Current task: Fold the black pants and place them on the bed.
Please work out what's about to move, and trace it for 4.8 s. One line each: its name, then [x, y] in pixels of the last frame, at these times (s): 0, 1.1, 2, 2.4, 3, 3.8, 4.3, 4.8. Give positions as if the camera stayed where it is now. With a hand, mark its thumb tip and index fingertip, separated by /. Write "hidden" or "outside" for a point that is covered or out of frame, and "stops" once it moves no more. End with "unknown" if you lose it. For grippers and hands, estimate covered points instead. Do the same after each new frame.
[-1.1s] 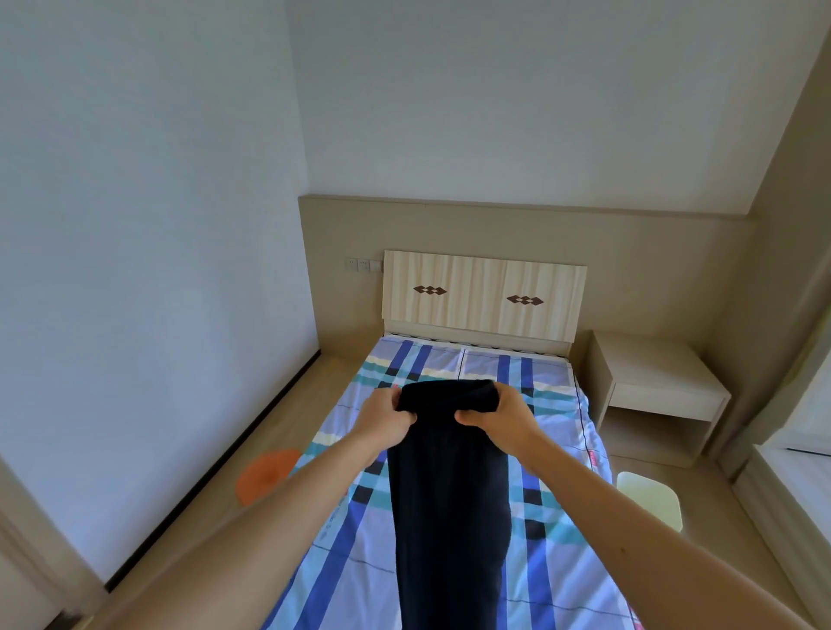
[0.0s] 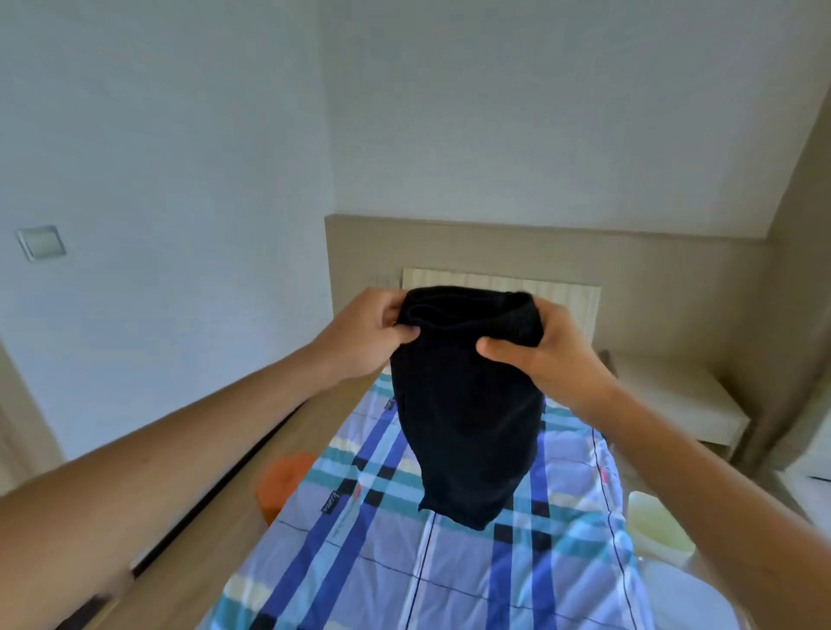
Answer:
black pants: [467, 403] outside outside outside outside outside outside outside
left hand: [413, 333]/[436, 313] [427, 613]/[428, 610] outside outside outside outside outside outside
right hand: [476, 347]/[483, 320] [466, 623]/[475, 602] outside outside outside outside outside outside

